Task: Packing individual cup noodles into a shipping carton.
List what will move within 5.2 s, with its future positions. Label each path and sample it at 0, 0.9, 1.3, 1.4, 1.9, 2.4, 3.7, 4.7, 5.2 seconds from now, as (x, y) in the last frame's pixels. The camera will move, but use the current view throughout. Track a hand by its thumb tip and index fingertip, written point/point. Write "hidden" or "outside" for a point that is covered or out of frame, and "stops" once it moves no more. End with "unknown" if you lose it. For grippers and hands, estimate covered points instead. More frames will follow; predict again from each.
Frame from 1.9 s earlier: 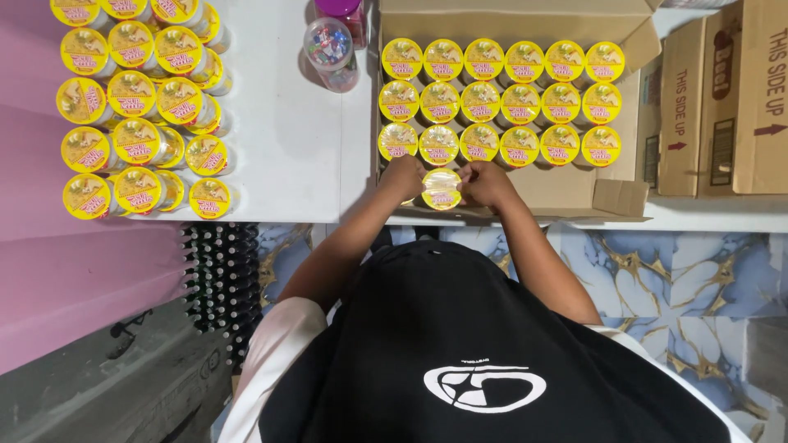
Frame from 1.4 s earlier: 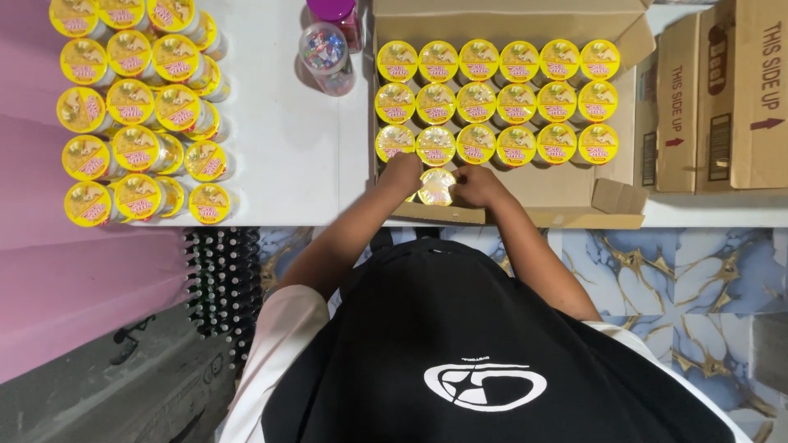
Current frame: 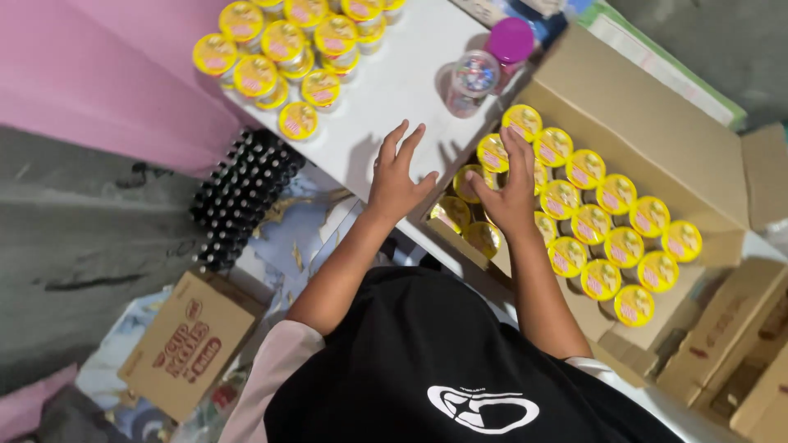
yellow-lidded noodle cup: (298, 121) (327, 126) (335, 130) (337, 131) (345, 133) (345, 119) (553, 232) (516, 263) (511, 256)
yellow-lidded noodle cup: (321, 89) (349, 97) (362, 105) (370, 110) (364, 114) (396, 115) (574, 251) (550, 256) (544, 261)
left hand: (435, 177)/(421, 127) (324, 101)/(295, 70) (317, 103)/(290, 73) (320, 105)/(290, 74) (332, 114)/(306, 79) (336, 110)/(308, 66) (582, 263)/(596, 214) (535, 297)/(551, 255) (522, 286)/(540, 244)
right hand: (470, 174)/(504, 128) (325, 90)/(313, 55) (327, 78)/(328, 67) (334, 82)/(345, 67) (341, 98)/(351, 91) (382, 74)/(391, 60) (641, 256)/(638, 239) (612, 275)/(602, 263) (604, 278)/(596, 266)

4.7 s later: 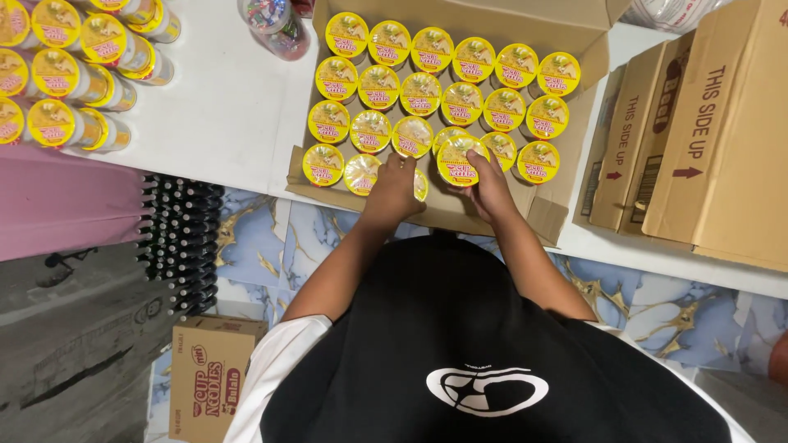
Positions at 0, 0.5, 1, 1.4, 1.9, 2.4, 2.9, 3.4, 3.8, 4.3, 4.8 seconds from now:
yellow-lidded noodle cup: (462, 161) (458, 171) (451, 179) (451, 178) (453, 177) (456, 177) (464, 172) (465, 173) (456, 175) (458, 175) (463, 176)
left hand: (420, 209)/(413, 162) (414, 204)/(408, 157) (414, 205)/(395, 162) (405, 207)/(391, 169) (412, 211)/(394, 156) (420, 214)/(400, 154) (415, 168)/(428, 131) (422, 166)/(418, 121) (383, 172)/(387, 160) (382, 170)/(384, 148) (414, 166)/(405, 123)
right hand: (472, 152)/(465, 145) (469, 159)/(463, 151) (460, 170)/(454, 162) (461, 168)/(455, 161) (462, 170)/(457, 162) (466, 170)/(461, 162) (475, 165)/(466, 159) (476, 164)/(467, 158) (467, 166)/(461, 162) (469, 167)/(463, 162) (475, 168)/(468, 160)

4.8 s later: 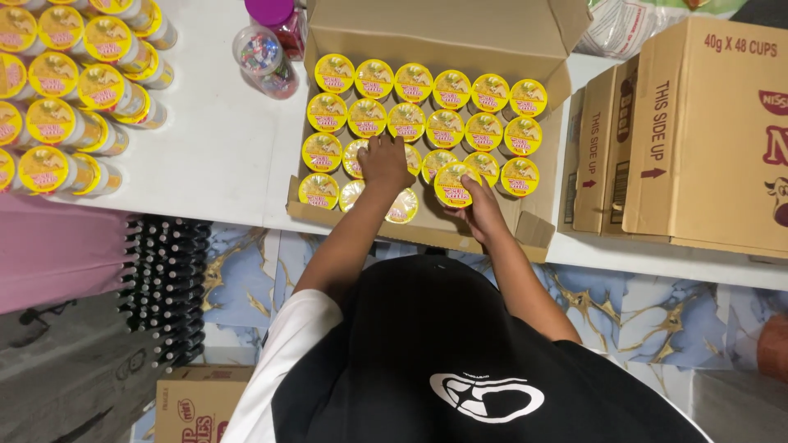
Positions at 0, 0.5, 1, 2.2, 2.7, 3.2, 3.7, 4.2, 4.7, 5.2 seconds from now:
yellow-lidded noodle cup: (457, 186) (456, 187) (452, 191) (444, 207) (441, 207) (441, 203) (440, 202) (448, 209) stops
left hand: (409, 181)/(396, 141) (415, 170)/(398, 147) (408, 216)/(409, 186) (436, 206)/(424, 207) (432, 205)/(424, 196) (399, 207)/(400, 174) (397, 209)/(397, 177) (361, 147)/(350, 130) (354, 93)/(348, 68) (373, 82)/(368, 59)
right hand: (467, 177)/(459, 171) (467, 179)/(460, 173) (462, 181)/(454, 177) (457, 212)/(458, 207) (458, 211)/(457, 202) (458, 210)/(459, 199) (457, 208)/(460, 197) (438, 169)/(455, 157) (356, 87)/(357, 73) (382, 72)/(382, 60)

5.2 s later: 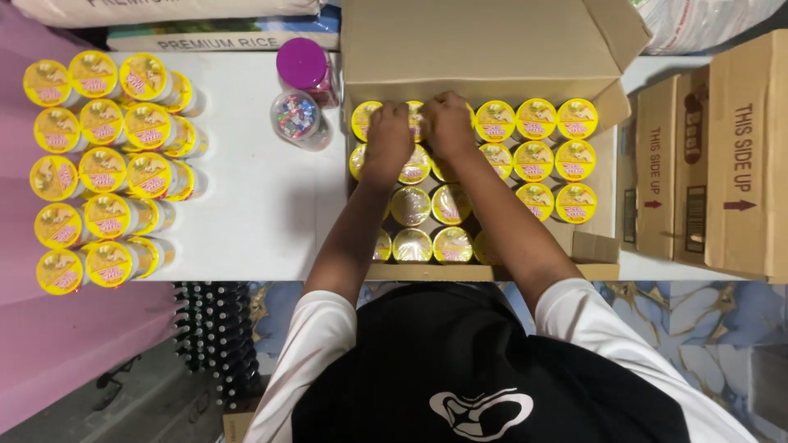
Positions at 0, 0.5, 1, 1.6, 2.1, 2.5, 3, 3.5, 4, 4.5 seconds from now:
left hand: (411, 132)/(405, 110) (478, 131)/(472, 111) (539, 129)/(542, 106) (552, 136)/(552, 121) (556, 147)/(556, 128) (543, 165)/(546, 142) (477, 159)/(489, 136) (452, 176)/(463, 145) (368, 175)/(376, 147) (369, 186)/(372, 153)
right hand: (422, 123)/(422, 111) (497, 127)/(498, 106) (557, 119)/(558, 102) (584, 125)/(584, 107) (593, 140)/(598, 124) (579, 163)/(585, 141) (523, 166)/(521, 143) (492, 172)/(493, 149) (407, 181)/(401, 157) (400, 185)/(404, 161)

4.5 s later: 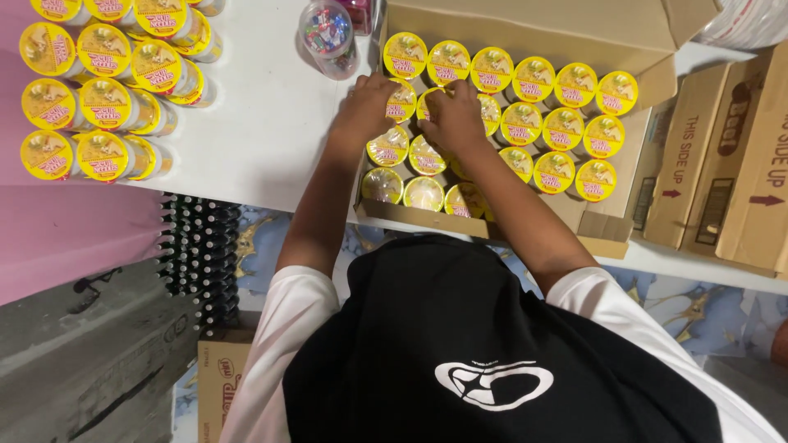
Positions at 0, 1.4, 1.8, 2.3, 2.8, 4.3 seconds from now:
left hand: (389, 123)/(398, 87) (488, 173)/(500, 138) (512, 180)/(511, 139) (574, 194)/(601, 149) (574, 191)/(596, 151) (452, 179)/(447, 166)
right hand: (423, 127)/(431, 101) (506, 177)/(516, 146) (513, 177)/(528, 143) (603, 200)/(612, 153) (602, 192)/(612, 150) (511, 192)/(528, 182)

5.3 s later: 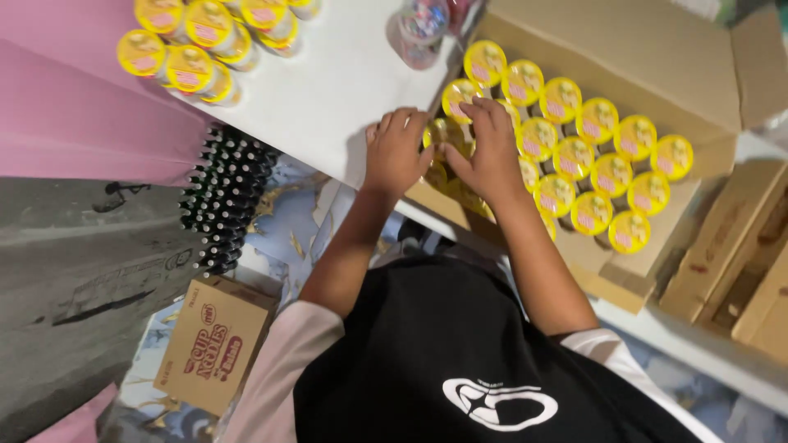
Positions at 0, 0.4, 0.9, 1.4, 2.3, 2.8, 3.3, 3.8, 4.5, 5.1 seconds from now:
yellow-lidded noodle cup: (272, 30) (272, 30) (272, 30) (293, 20) (290, 5) (351, 40) (517, 127) (621, 215) (595, 255) (583, 269)
yellow-lidded noodle cup: outside outside outside outside outside (420, 33) (581, 138) (680, 236) (643, 264) (632, 271)
left hand: (431, 152)/(424, 122) (348, 146)/(318, 113) (306, 71)/(268, 39) (309, 37)/outside (302, 22)/outside (365, 67)/outside (525, 166)/(523, 82) (616, 252)/(654, 185) (593, 284)/(631, 239) (583, 288)/(616, 259)
right hand: (447, 151)/(463, 111) (358, 130)/(362, 71) (309, 61)/(288, 0) (304, 11)/outside outside (391, 44)/outside (547, 154)/(613, 115) (652, 245)/(717, 226) (638, 286)/(677, 248) (631, 290)/(654, 255)

